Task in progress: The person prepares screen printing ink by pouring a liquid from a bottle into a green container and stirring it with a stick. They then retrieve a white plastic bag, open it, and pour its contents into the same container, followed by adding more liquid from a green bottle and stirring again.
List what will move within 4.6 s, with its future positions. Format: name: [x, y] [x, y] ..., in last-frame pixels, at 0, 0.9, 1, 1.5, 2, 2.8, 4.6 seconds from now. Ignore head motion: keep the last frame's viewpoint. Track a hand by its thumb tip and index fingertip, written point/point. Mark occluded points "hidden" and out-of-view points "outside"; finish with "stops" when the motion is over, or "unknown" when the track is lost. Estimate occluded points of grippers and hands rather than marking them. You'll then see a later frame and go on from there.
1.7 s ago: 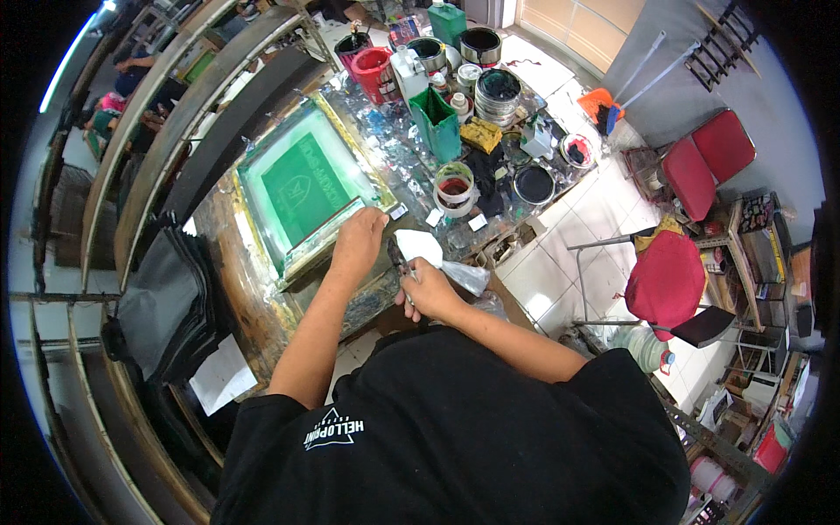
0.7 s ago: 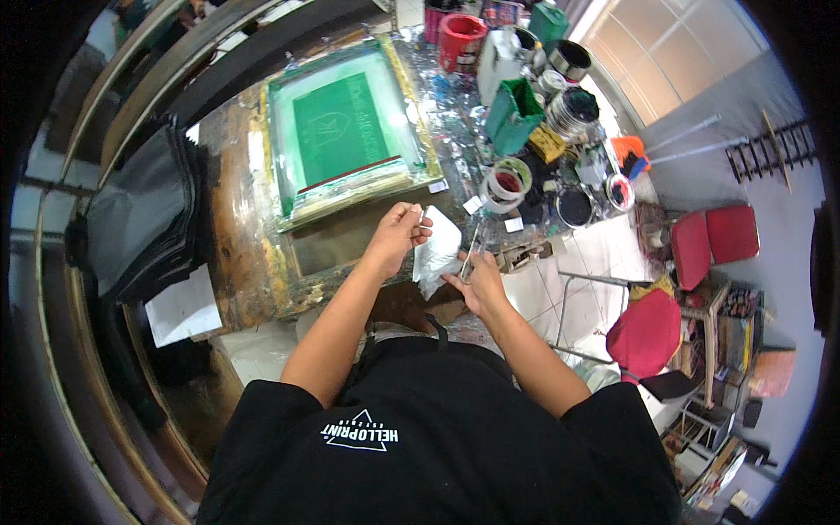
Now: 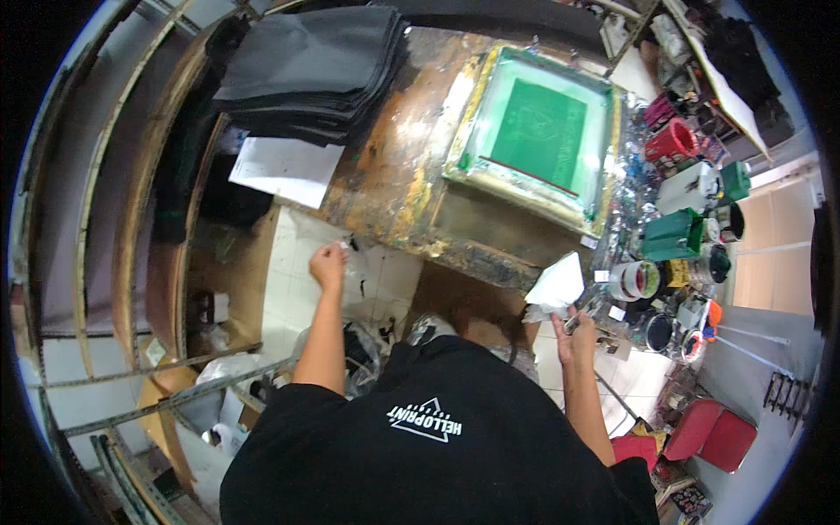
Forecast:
white plastic bag: [556, 286] [554, 285] [551, 284] [553, 283] [554, 280] [636, 311] [711, 288]
metal scissors: [576, 316] [621, 326] [643, 321] [643, 321] [643, 321] hidden hidden
left hand: [340, 243]/[340, 246] [539, 309]/[543, 303] [540, 310]/[543, 303] [549, 332]/[543, 318] [550, 342]/[543, 316] [619, 334]/[650, 289] [716, 291]/[708, 282]
right hand: [580, 314]/[580, 306] [599, 328]/[594, 325] [623, 329]/[621, 331] [557, 309]/[557, 297] [542, 307]/[545, 303] [664, 302]/[665, 304] [728, 306]/[748, 301]

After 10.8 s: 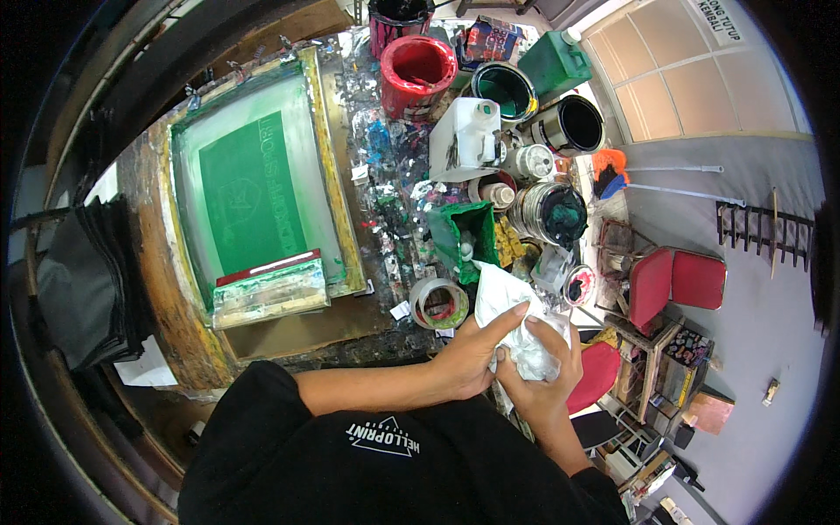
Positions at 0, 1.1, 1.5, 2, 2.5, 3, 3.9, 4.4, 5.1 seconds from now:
white plastic bag: [516, 319] [525, 321] [531, 336] [519, 364] [522, 364] [530, 362] [511, 385] [556, 376] [558, 362]
left hand: [517, 306]/[527, 301] [537, 318]/[542, 305] [545, 354]/[533, 317] [530, 386]/[526, 355] [538, 397]/[533, 353] [544, 402]/[542, 353] [526, 421]/[528, 380] [560, 410]/[575, 365] [555, 384]/[566, 331]
right hand: [505, 354]/[529, 322] [508, 359]/[560, 320] [510, 372]/[574, 317] [490, 402]/[524, 326] [495, 404]/[529, 341] [498, 390]/[533, 341] [475, 407]/[487, 360] [525, 381]/[537, 353] [547, 385]/[579, 344]

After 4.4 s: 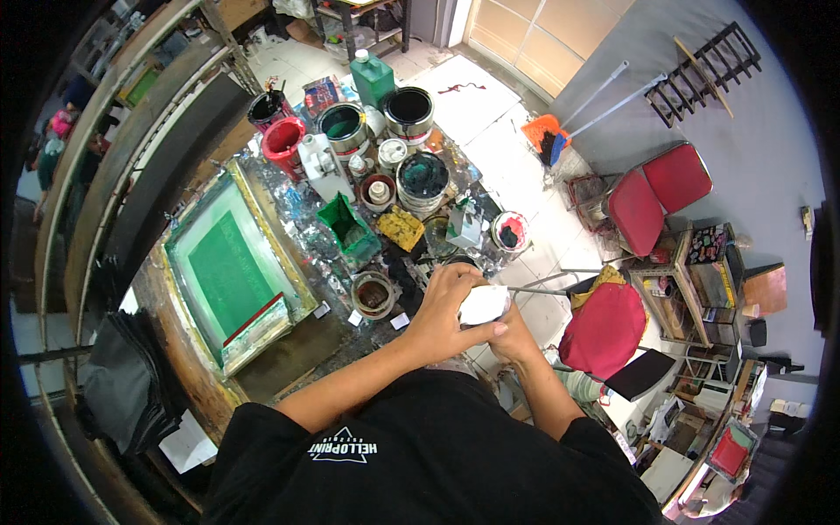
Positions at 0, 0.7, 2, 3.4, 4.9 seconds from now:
white plastic bag: [484, 304] [464, 285] [419, 286] [382, 253] [382, 250]
left hand: [498, 332]/[486, 281] [472, 307]/[462, 258] [446, 318]/[429, 265] [360, 242]/[374, 230] [356, 237]/[370, 231]
right hand: [463, 325]/[467, 297] [468, 312]/[471, 258] [439, 281]/[442, 271] [366, 224]/[378, 225] [365, 232]/[377, 229]

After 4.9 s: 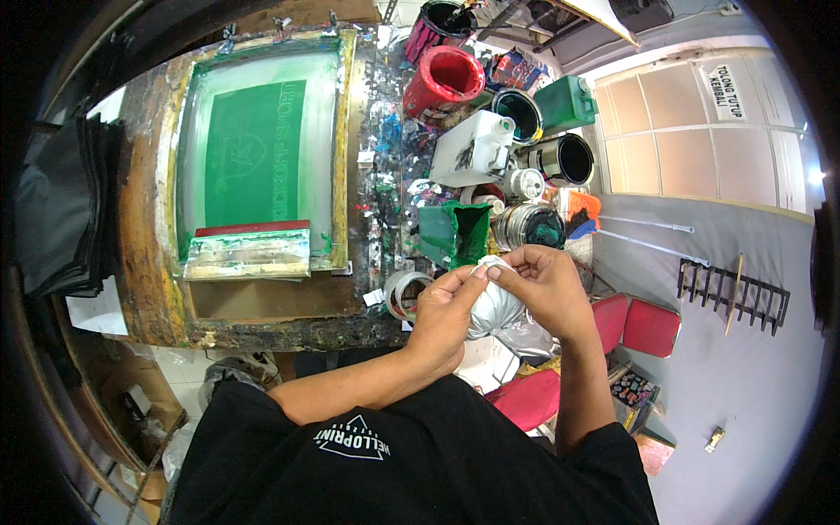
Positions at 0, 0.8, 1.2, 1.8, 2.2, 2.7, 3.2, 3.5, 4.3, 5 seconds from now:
white plastic bag: [495, 302] [494, 299] [495, 299] [496, 300] [495, 302] [495, 305] [492, 308] [492, 308] [486, 311] [507, 319]
left hand: [479, 269]/[493, 271] [480, 274]/[495, 272] [479, 272]/[496, 272] [483, 273]/[499, 270] [485, 274]/[503, 272] [486, 277]/[500, 273] [481, 277]/[498, 272] [484, 278]/[501, 274] [477, 280]/[494, 275] [506, 311]/[516, 305]
right hand: [491, 272]/[497, 272] [494, 256]/[505, 261] [495, 261]/[501, 266] [493, 260]/[501, 262] [494, 260]/[503, 263] [495, 259]/[505, 263] [492, 259]/[502, 261] [493, 263]/[503, 264] [488, 264]/[500, 267] [520, 298]/[528, 304]

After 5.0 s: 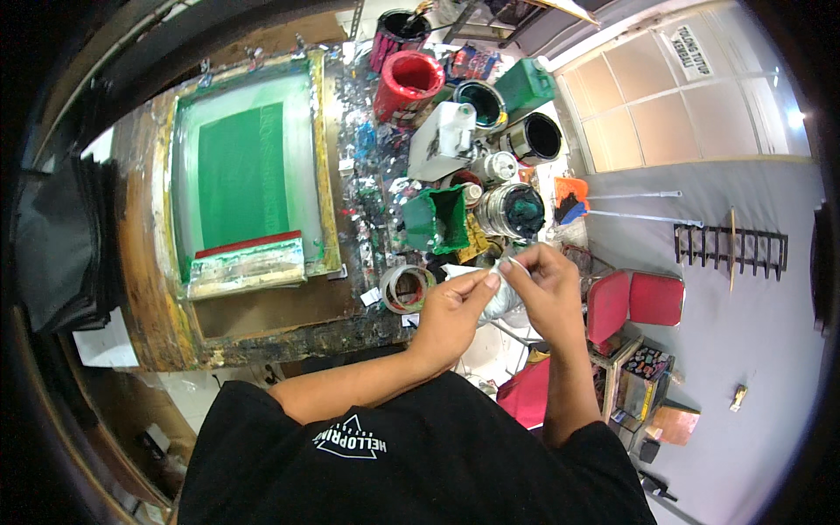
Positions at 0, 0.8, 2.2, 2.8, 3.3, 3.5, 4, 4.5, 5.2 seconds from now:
white plastic bag: [496, 290] [541, 306] [564, 287] [599, 299] [600, 320] [600, 321] [588, 326] [532, 282] [492, 261]
small translucent plastic container: hidden [575, 288] hidden [512, 259] [521, 256] [528, 250] [534, 223] [542, 225] [542, 225]
left hand: [493, 281]/[503, 276] [535, 327]/[539, 318] [471, 323]/[464, 296] [515, 276]/[475, 259] [518, 266]/[497, 268] [525, 256]/[509, 259] [525, 232]/[511, 231] [439, 311]/[437, 313] [433, 319]/[430, 319]
right hand: [504, 267]/[514, 272] [550, 323]/[550, 319] [593, 269]/[591, 265] [629, 294]/[630, 291] [627, 317]/[627, 314] [628, 321]/[628, 318] [614, 325]/[612, 322] [551, 273]/[548, 272] [506, 247]/[504, 247]

